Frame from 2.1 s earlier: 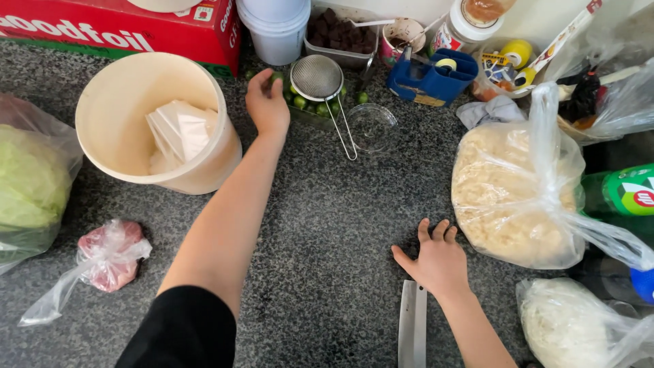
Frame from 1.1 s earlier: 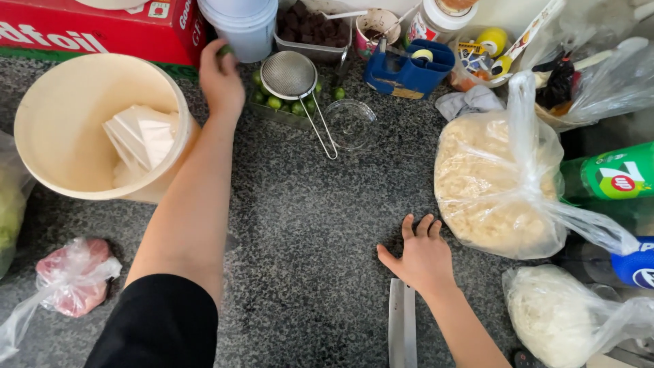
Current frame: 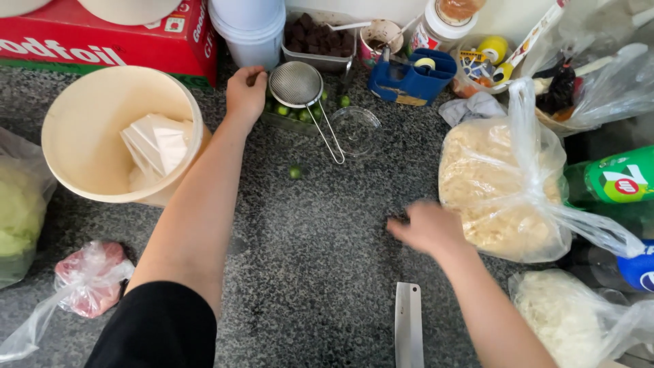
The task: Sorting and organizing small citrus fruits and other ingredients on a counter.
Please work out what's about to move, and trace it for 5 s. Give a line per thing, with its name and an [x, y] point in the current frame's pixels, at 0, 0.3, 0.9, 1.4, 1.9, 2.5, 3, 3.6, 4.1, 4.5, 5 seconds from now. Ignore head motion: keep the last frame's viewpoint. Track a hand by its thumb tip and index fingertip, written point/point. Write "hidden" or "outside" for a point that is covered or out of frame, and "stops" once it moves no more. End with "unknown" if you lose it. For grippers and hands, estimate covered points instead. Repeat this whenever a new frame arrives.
small green lime: [295, 173] [295, 173] [295, 173] [295, 173] [295, 173] [324, 134] [325, 79] [326, 82] hidden hidden hidden
small green lime: hidden hidden hidden hidden hidden [259, 95] [259, 61] [249, 61] hidden hidden hidden
left hand: [262, 72]/[262, 67] [256, 85]/[243, 80] [275, 110]/[266, 100] [271, 109]/[262, 97] [276, 112]/[262, 97] [268, 100]/[253, 90] [258, 58]/[255, 60] [254, 64]/[250, 60] [270, 105]/[260, 95] stops
right hand: [389, 219]/[415, 224] [356, 105]/[357, 98] [333, 76]/[340, 71] [331, 76]/[331, 72] [341, 88]/[349, 76] [319, 155]/[324, 139] [329, 86]/[331, 81] [337, 86]/[333, 85] [338, 86]/[337, 86] [343, 90]/[350, 80] [339, 130]/[335, 125]

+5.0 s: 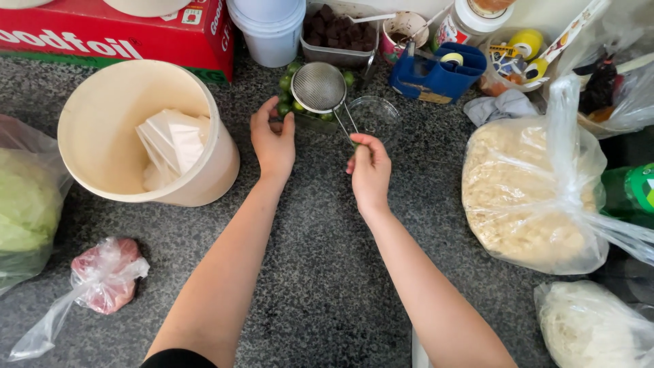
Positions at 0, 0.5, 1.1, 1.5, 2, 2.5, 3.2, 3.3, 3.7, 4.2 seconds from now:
small metal strainer: [319, 87] [332, 62] [401, 116] [384, 118] [368, 122] stops
small green lime: hidden hidden hidden hidden [364, 99] [334, 111] hidden hidden hidden hidden
cream tub with yellow contents: [146, 7] [146, 7] [146, 7] [146, 7] [146, 7] [146, 7] [146, 7] [146, 7] [146, 7] outside
left hand: [291, 115]/[277, 98] [290, 107]/[279, 94] [322, 88]/[328, 74] [323, 151]/[329, 138] [325, 184]/[323, 167] [326, 184]/[323, 168] outside outside [73, 316]/outside [109, 313]/[4, 286]
right hand: [359, 143]/[354, 136] [349, 133]/[358, 135] [420, 168]/[428, 166] [420, 157]/[429, 151] [366, 110]/[368, 91] [323, 123]/[325, 103] [239, 208]/[245, 200] [220, 187]/[234, 181] [119, 43]/[142, 23] outside

